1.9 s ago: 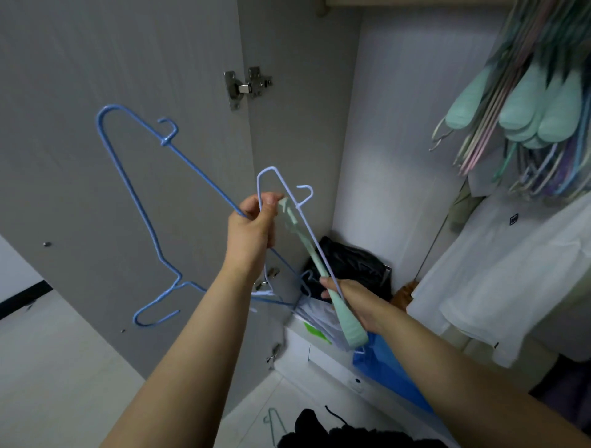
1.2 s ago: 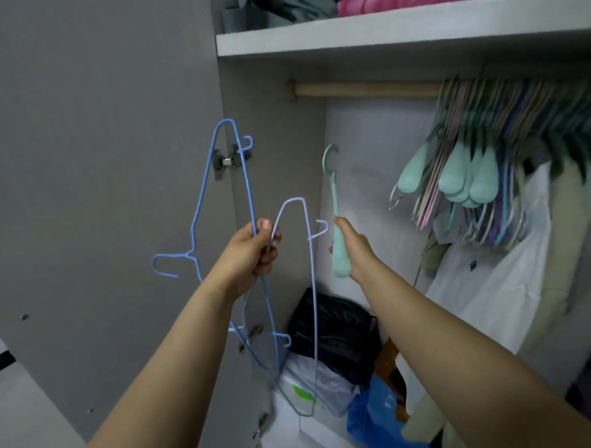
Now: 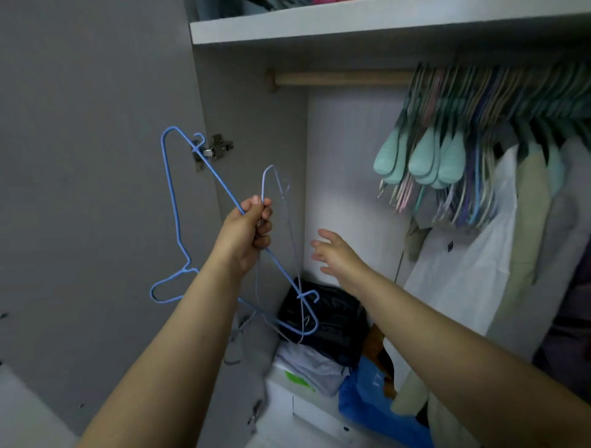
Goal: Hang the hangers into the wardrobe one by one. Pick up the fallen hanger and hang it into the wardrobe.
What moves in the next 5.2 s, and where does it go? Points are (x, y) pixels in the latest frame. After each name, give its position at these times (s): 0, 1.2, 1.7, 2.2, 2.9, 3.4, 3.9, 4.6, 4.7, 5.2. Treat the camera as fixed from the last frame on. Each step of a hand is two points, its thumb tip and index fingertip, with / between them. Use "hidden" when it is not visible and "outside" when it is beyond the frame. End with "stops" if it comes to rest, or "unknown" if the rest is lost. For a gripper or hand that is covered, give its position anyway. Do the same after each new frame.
lavender wire hanger: (277, 259) (299, 258) (353, 130) (388, 153) (386, 155) (393, 176) (376, 187) stops
light blue wire hanger: (220, 240) (250, 284) (254, 306) (260, 298) (349, 121) (388, 126) (378, 128) (373, 143) stops
left hand: (260, 198)/(269, 204) (239, 269)/(253, 268) (240, 219)/(267, 226) (269, 236)/(273, 259) (361, 151)/(359, 181) (377, 152)/(380, 181) (365, 158)/(366, 168) (351, 203)/(339, 188) (327, 253)/(320, 244) outside
right hand: (320, 244)/(320, 233) (333, 272)/(325, 278) (350, 131)/(342, 138) (375, 174)/(373, 175) (379, 193)/(376, 189) (396, 201)/(388, 202) (393, 202)/(385, 198) (370, 242)/(364, 240) (345, 270)/(343, 272) outside

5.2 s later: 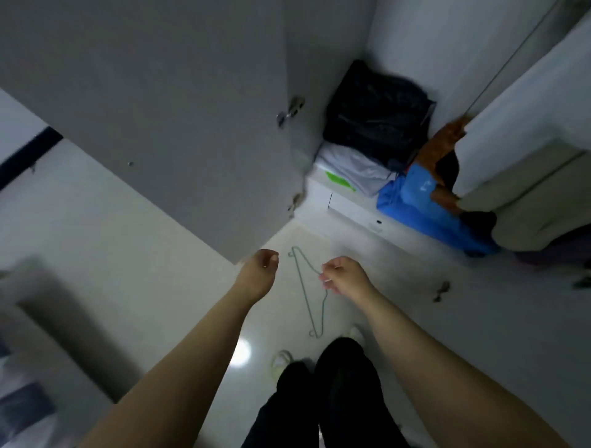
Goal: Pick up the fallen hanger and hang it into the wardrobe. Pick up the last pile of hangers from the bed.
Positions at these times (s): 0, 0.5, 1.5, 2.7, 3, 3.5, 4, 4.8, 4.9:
green wire hanger: (311, 291) (311, 291) (303, 280) (320, 60) outside hidden outside hidden hidden
left hand: (273, 255)/(276, 255) (272, 277)/(277, 277) (267, 293)/(262, 285) (317, 52)/(334, 59) outside outside outside outside outside
right hand: (323, 268)/(325, 271) (310, 298)/(317, 296) (310, 306)/(325, 285) (295, 131)/(295, 141) outside outside outside outside outside

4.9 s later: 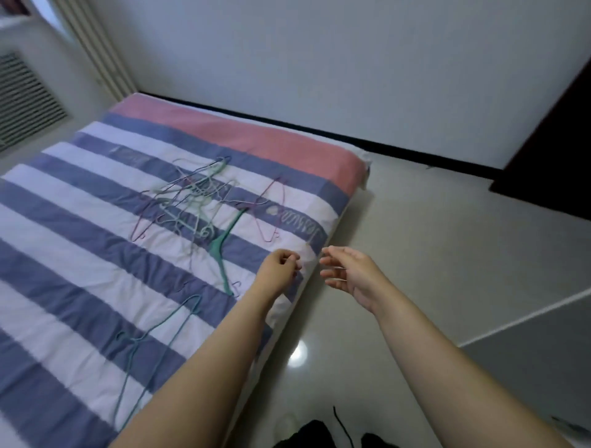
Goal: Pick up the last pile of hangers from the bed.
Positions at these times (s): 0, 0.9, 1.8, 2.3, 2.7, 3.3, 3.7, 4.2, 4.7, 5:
bunch of assorted hangers: (199, 212) (199, 212) (198, 215) (204, 217) (192, 207) (199, 210) (192, 213) (166, 213) (131, 224) (133, 231)
mint plastic hanger: hidden (190, 178) (190, 178) (190, 178) (190, 178) (190, 178) (190, 178) (183, 189) (159, 200) (137, 202)
dark blue wire hanger: hidden (196, 177) (196, 177) (196, 177) (196, 177) (196, 177) (196, 177) (169, 184) (150, 192) (117, 201)
left hand: (291, 257)/(299, 261) (177, 299)/(181, 302) (201, 243)/(205, 246) (219, 251)/(213, 256) (191, 217)/(183, 228) (203, 215)/(197, 219) (194, 217)/(196, 220) (166, 211)/(174, 210) (136, 218)/(138, 218) (134, 220)/(136, 222)
right hand: (327, 250)/(323, 254) (208, 239)/(207, 242) (244, 230)/(247, 222) (253, 224)/(253, 228) (236, 206)/(235, 207) (222, 201)/(230, 195) (208, 206)/(209, 209) (172, 210)/(174, 206) (129, 220)/(133, 222) (155, 186)/(153, 190)

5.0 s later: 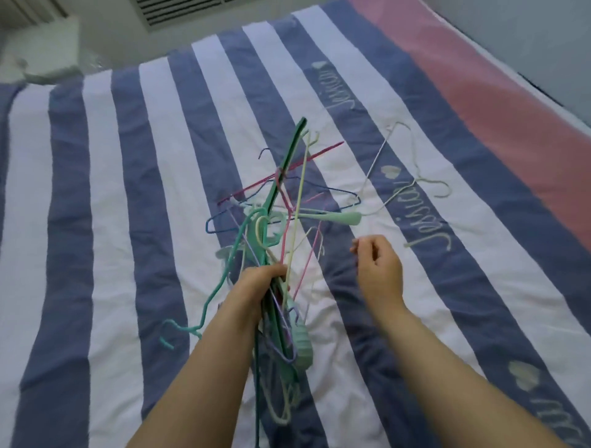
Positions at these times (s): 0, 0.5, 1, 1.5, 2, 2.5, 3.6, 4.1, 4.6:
bunch of assorted hangers: (275, 268) (270, 266) (257, 269) (257, 277) (252, 303) (225, 429) hidden hidden hidden
mint plastic hanger: (309, 214) (283, 210) (262, 213) (263, 218) (278, 250) (314, 292) (86, 441) (515, 345) hidden
dark blue wire hanger: (282, 201) (264, 213) (256, 217) (257, 226) (270, 256) (328, 277) outside outside hidden
left hand: (287, 270)/(288, 276) (280, 285)/(279, 286) (269, 280)/(268, 284) (267, 289)/(266, 289) (248, 329)/(250, 336) (215, 436)/outside outside unknown
right hand: (364, 241)/(354, 248) (345, 202)/(352, 186) (329, 217)/(339, 199) (326, 232)/(342, 221) (355, 258)/(369, 274) (558, 332)/(522, 360) unknown

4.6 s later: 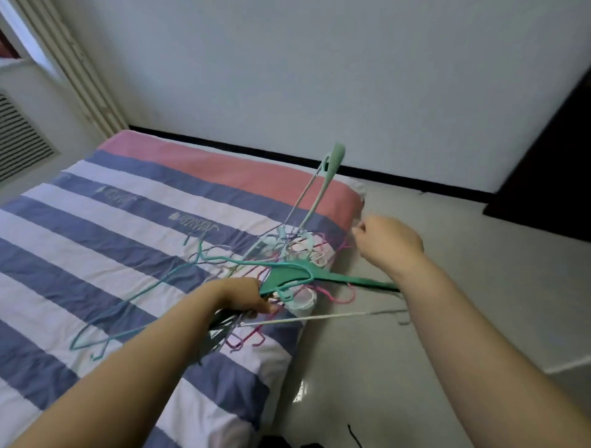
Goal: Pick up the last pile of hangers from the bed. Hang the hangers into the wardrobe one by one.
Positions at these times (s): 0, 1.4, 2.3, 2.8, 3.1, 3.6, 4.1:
bunch of assorted hangers: (263, 286) (407, 286) outside outside outside hidden hidden
mint plastic hanger: (314, 189) outside outside hidden hidden hidden hidden
dark blue wire hanger: hidden (545, 335) outside outside hidden hidden hidden
left hand: (273, 309)/(263, 306) (386, 309)/(387, 297) outside outside outside unknown
right hand: (359, 229)/(362, 232) outside outside unknown

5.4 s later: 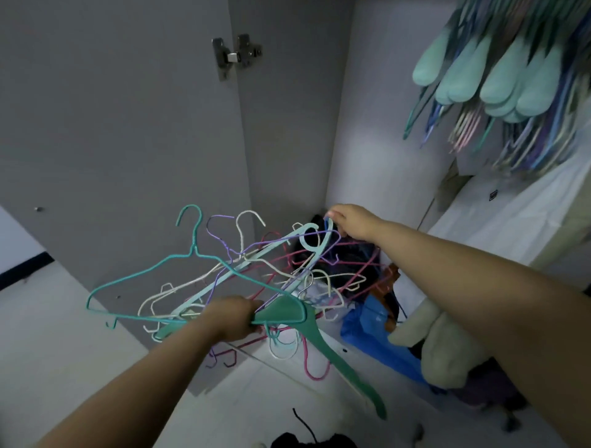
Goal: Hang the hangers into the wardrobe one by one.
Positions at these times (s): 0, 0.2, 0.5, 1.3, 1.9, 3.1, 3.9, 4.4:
bunch of assorted hangers: (254, 296) (252, 305) (245, 314) (241, 299) (255, 278) (301, 257) (233, 204) (240, 185)
dark blue wire hanger: (337, 249) (348, 255) (354, 259) (366, 232) (344, 305) (398, 295) (324, 183) (312, 75)
left hand: (262, 319)/(262, 312) (253, 329)/(255, 321) (240, 338)/(244, 328) (253, 325)/(245, 332) (269, 280)/(276, 272) (316, 259)/(328, 263) (252, 197)/(247, 196) (258, 175)/(249, 178)
right hand: (329, 214)/(327, 221) (331, 209)/(337, 219) (372, 181)/(365, 198) (374, 158)/(361, 169) (373, 198)/(364, 207) (391, 314)/(399, 320) (311, 199)/(316, 215) (301, 84)/(300, 113)

